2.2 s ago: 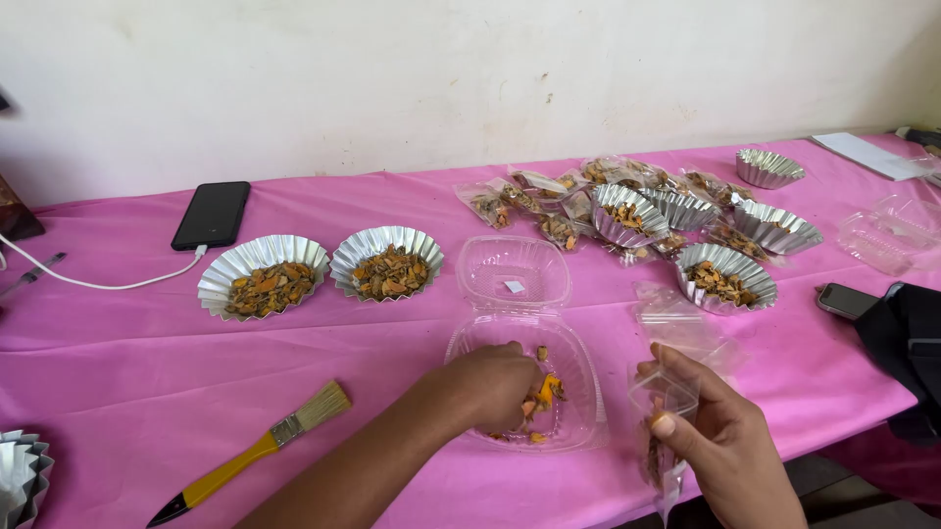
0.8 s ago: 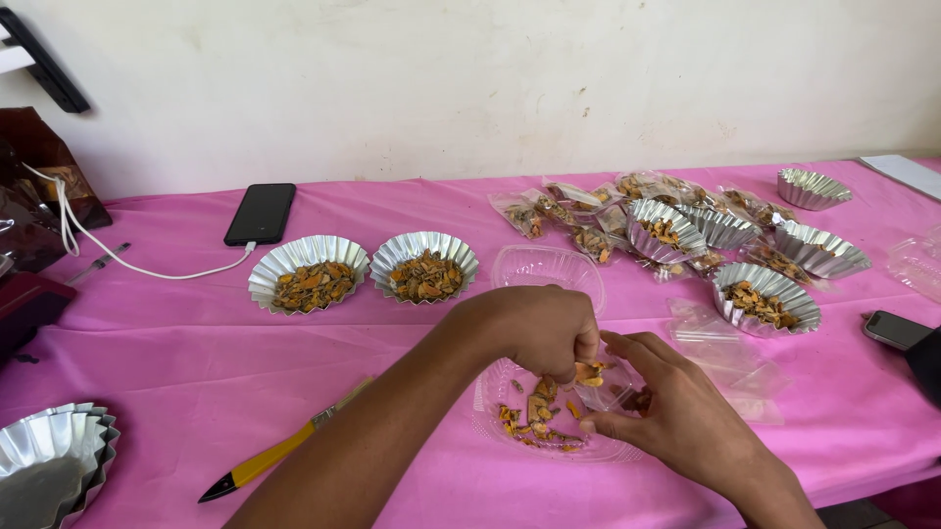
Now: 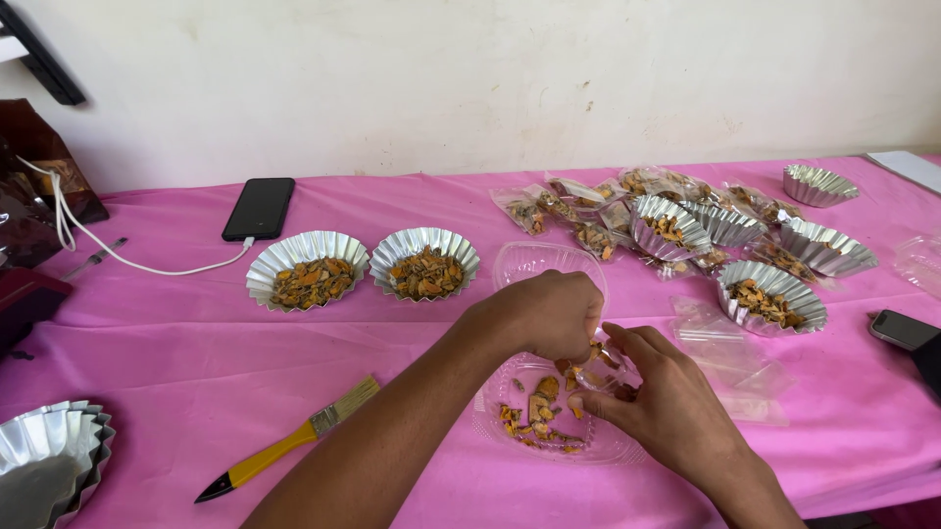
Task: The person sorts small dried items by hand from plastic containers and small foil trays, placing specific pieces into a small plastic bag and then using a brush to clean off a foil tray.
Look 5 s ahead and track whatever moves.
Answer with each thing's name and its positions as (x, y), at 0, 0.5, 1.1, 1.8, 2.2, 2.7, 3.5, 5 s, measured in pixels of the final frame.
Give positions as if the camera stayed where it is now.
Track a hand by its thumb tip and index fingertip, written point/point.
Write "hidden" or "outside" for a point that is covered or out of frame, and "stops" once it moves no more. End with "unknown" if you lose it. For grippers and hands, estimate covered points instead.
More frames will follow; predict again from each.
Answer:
small clear zip bag: (607, 373) (604, 368) (623, 357) (657, 363) (715, 360) (673, 404) (663, 412) (661, 403)
dried orange-brown pieces: (594, 359) (593, 359) (619, 355) (657, 370) (706, 379) (669, 418) (666, 412) (659, 399)
left hand: (573, 355)/(580, 349) (579, 358)/(585, 355) (602, 324)/(614, 326) (626, 273)/(630, 296) (624, 284)/(595, 300) (525, 421)/(566, 378) (671, 372)/(683, 380) (680, 348)/(696, 350)
right hand: (581, 400)/(599, 339) (583, 393)/(606, 332) (586, 379)/(613, 322) (644, 350)/(665, 296) (732, 357)/(743, 297) (660, 407)/(675, 340) (631, 421)/(658, 356) (629, 412)/(678, 355)

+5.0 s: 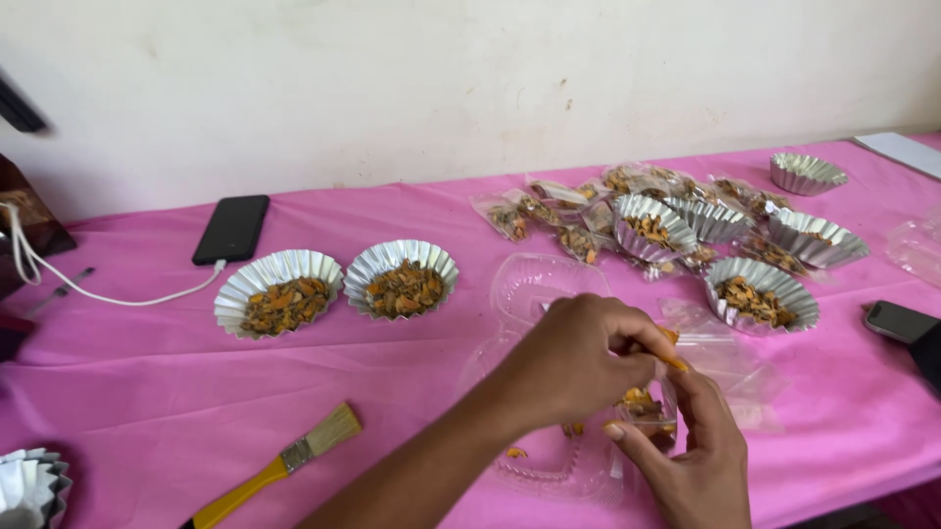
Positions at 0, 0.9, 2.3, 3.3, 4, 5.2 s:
dried orange-brown pieces: (644, 411) (652, 405) (641, 407) (639, 411) (639, 413) (643, 440)
left hand: (657, 363)/(675, 364) (626, 376)/(643, 378) (523, 455)/(534, 440) (555, 428)/(556, 412) (495, 439)/(540, 429) (653, 384)/(665, 386)

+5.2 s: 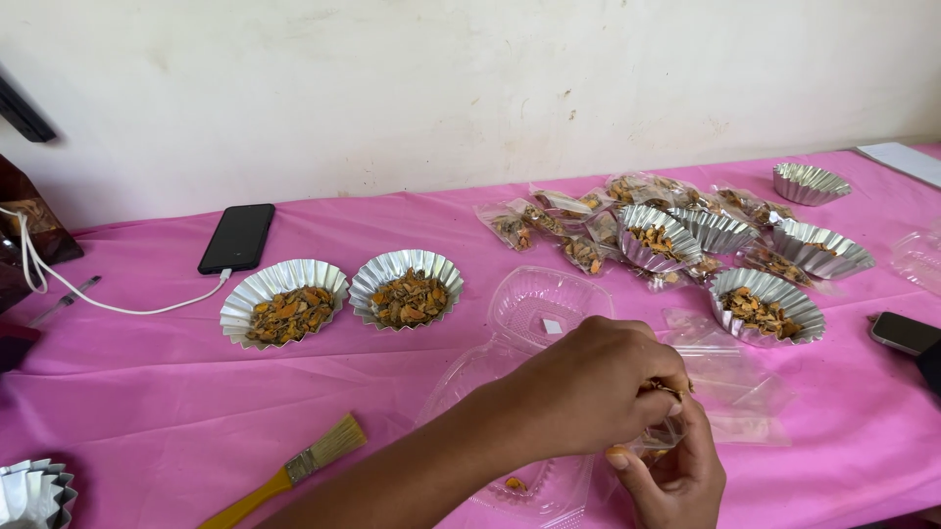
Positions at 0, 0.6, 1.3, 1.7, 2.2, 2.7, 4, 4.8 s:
small clear zip bag: (656, 441) (647, 432) (706, 440) (698, 438) (692, 437) (691, 436) (662, 454) (669, 455)
dried orange-brown pieces: (653, 453) (645, 431) (709, 440) (699, 436) (692, 435) (693, 433) (662, 454) (671, 458)
left hand: (665, 398)/(677, 399) (632, 392)/(663, 407) (605, 440)/(619, 435) (595, 424)/(614, 422) (683, 405)/(707, 387) (501, 464)/(505, 449) (616, 409)/(613, 431) (622, 413)/(610, 437)
right hand: (616, 449)/(670, 385) (606, 451)/(660, 377) (716, 453)/(753, 394) (677, 456)/(734, 397) (666, 456)/(726, 395) (667, 457)/(725, 389) (709, 446)/(692, 434) (724, 457)/(713, 445)

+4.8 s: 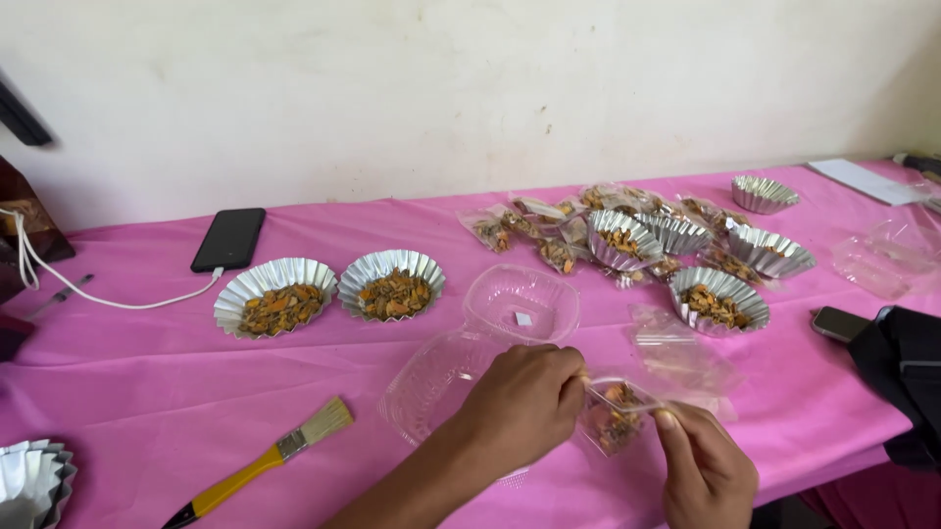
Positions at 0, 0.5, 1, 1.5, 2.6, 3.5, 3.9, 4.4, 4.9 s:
small clear zip bag: (615, 414) (612, 413) (608, 412) (598, 412) (614, 421) (617, 440) (618, 463) (612, 467) (622, 491)
dried orange-brown pieces: (616, 417) (612, 414) (609, 413) (599, 415) (617, 427) (617, 446) (618, 467) (612, 472) (622, 499)
left hand: (572, 378)/(562, 400) (563, 380)/(558, 401) (560, 381)/(563, 395) (545, 381)/(530, 401) (586, 387)/(582, 404) (607, 398)/(609, 401) (610, 412)/(613, 421) (606, 423)/(613, 424) (634, 441)/(634, 436)
right hand: (662, 415)/(653, 406) (656, 409)/(651, 397) (655, 412)/(647, 401) (646, 406)/(639, 398) (633, 413)/(623, 399) (669, 420)/(653, 418) (642, 433)/(637, 417) (634, 438)/(625, 422) (635, 447)/(627, 437)

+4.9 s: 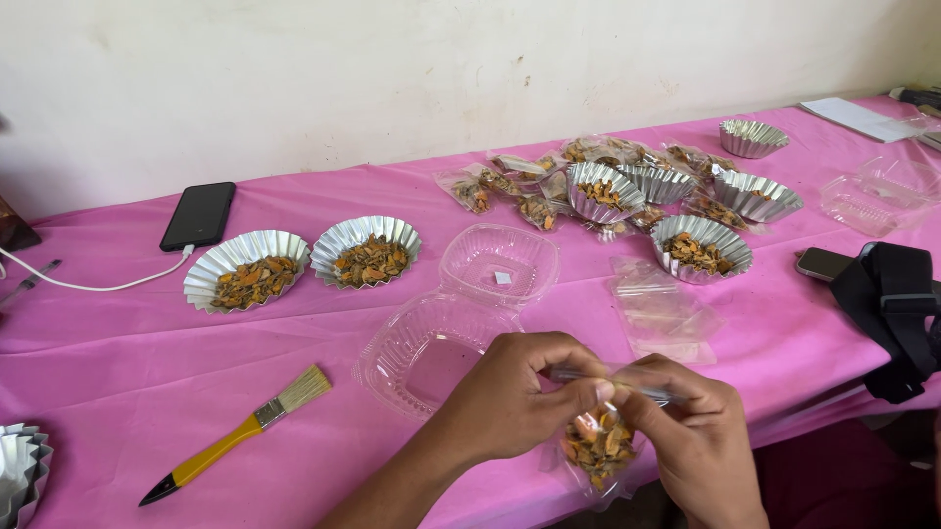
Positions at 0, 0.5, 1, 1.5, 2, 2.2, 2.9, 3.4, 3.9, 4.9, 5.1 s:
small clear zip bag: (597, 438) (597, 449) (604, 436) (604, 456) (600, 449) (595, 449) (605, 477) outside outside (631, 515) (601, 516)
dried orange-brown pieces: (597, 445) (597, 456) (604, 442) (604, 462) (600, 455) (595, 454) (606, 486) outside outside (632, 526) outside
left hand: (607, 388)/(608, 384) (580, 390)/(582, 398) (561, 388)/(564, 393) (584, 398)/(579, 409) (587, 397)/(584, 405) (587, 402)/(579, 411) (589, 436)/(563, 452) (625, 503)/(573, 507) outside outside (585, 492)/(587, 501)
right hand: (612, 396)/(605, 386) (626, 410)/(599, 387) (637, 398)/(628, 391) (625, 402)/(610, 400) (626, 405)/(606, 393) (621, 409)/(611, 402) (656, 431)/(639, 418) (648, 484)/(614, 483) (671, 527)/(638, 516) (647, 497)/(627, 502) (644, 499)/(593, 466)

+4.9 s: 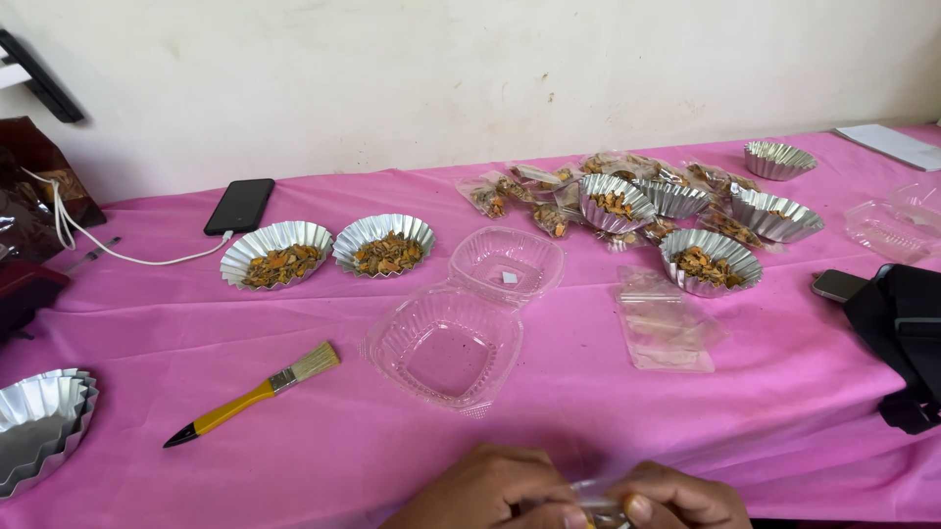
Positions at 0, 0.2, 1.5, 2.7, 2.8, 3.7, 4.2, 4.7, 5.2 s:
small clear zip bag: (603, 510) (572, 505) (557, 443) (532, 188) (531, 189) (521, 219) stops
clear plastic clamshell container: (468, 316) (468, 316) (468, 316) (468, 316) (468, 316) (468, 316) (468, 316) (485, 325) (384, 342)
yellow-handled paintbrush: (257, 392) (257, 392) (257, 392) (257, 392) (257, 392) (257, 392) (257, 392) (290, 385) (122, 404)
dried orange-brown pieces: (603, 520) (569, 518) (561, 447) (530, 192) (529, 193) (521, 220) stops
left hand: (586, 516)/(561, 524) (556, 479)/(562, 494) (532, 465)/(522, 441) (510, 163)/(516, 158) (507, 165)/(515, 159) (451, 442)/(454, 383) (431, 424)/(433, 403) (247, 430)/(264, 405) (14, 465)/(51, 434)
right hand: (628, 503)/(610, 507) (621, 500)/(577, 467) (618, 491)/(621, 458) unknown

